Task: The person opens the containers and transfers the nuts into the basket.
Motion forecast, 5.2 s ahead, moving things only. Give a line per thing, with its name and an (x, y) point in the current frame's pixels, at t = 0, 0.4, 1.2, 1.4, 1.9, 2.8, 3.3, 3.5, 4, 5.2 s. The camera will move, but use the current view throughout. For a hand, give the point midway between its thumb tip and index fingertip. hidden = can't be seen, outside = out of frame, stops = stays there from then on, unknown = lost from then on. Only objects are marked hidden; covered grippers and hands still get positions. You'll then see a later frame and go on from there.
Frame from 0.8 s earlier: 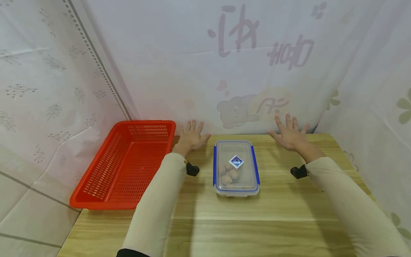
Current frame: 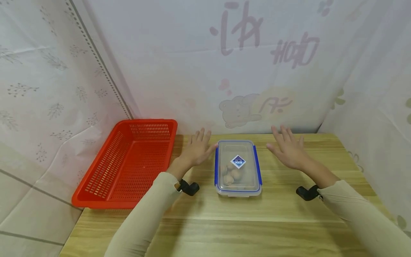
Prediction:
left hand: (209, 138) (210, 147) (212, 151) (212, 152) (214, 154) (214, 154) (214, 154) (214, 154) (214, 154) (209, 160)
right hand: (266, 135) (260, 145) (254, 153) (253, 154) (253, 157) (253, 159) (253, 160) (253, 163) (258, 156) (246, 159)

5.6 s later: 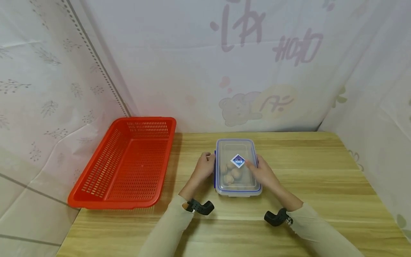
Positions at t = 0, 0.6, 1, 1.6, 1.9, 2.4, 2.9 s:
clear plastic lid with blue rim: (238, 166) (238, 166) (238, 166) (238, 165) (239, 160) (241, 150) (246, 134)
left hand: (208, 154) (214, 160) (214, 160) (214, 159) (214, 152) (212, 141) (213, 137)
right hand: (247, 158) (251, 164) (250, 165) (251, 163) (252, 155) (256, 143) (258, 140)

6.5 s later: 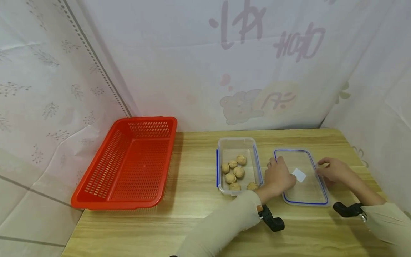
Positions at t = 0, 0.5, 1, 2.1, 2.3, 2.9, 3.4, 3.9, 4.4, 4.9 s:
walnut: (241, 160) (241, 160) (241, 160) (241, 160) (241, 160) (242, 161) (242, 160) (242, 157) (243, 149) (240, 133)
left hand: (283, 171) (283, 153) (264, 145) (236, 148) (238, 150) (239, 157) (240, 159) (240, 156) (242, 149) (238, 132)

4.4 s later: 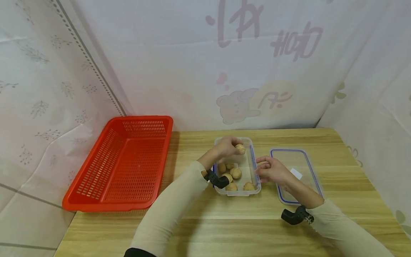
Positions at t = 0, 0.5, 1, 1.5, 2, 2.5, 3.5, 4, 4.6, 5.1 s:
walnut: (240, 148) (237, 133) (211, 114) (182, 110) (162, 115) (158, 126) (159, 141) stops
left hand: (238, 149) (235, 131) (208, 113) (179, 109) (158, 114) (153, 125) (154, 140) (155, 140) (154, 137) (146, 127)

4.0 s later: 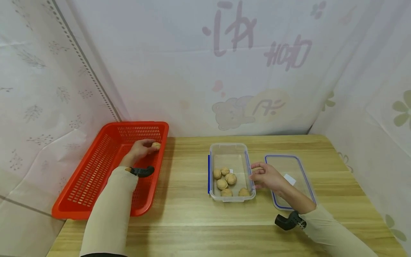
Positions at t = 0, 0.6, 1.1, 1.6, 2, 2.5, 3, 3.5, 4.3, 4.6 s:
left hand: (150, 145) (149, 143) (141, 133) (141, 128) (147, 127) (160, 127) (179, 132) (194, 138) (215, 150) (219, 152)

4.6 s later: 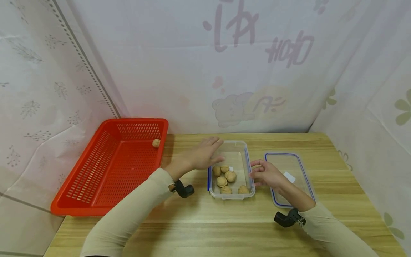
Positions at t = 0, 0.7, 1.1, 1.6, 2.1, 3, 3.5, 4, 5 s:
walnut: (225, 168) (225, 168) (225, 168) (226, 168) (228, 165) (231, 155) (232, 148) (227, 138) (194, 124)
left hand: (219, 150) (228, 158) (224, 162) (224, 166) (225, 165) (228, 156) (230, 149) (224, 138) (191, 124)

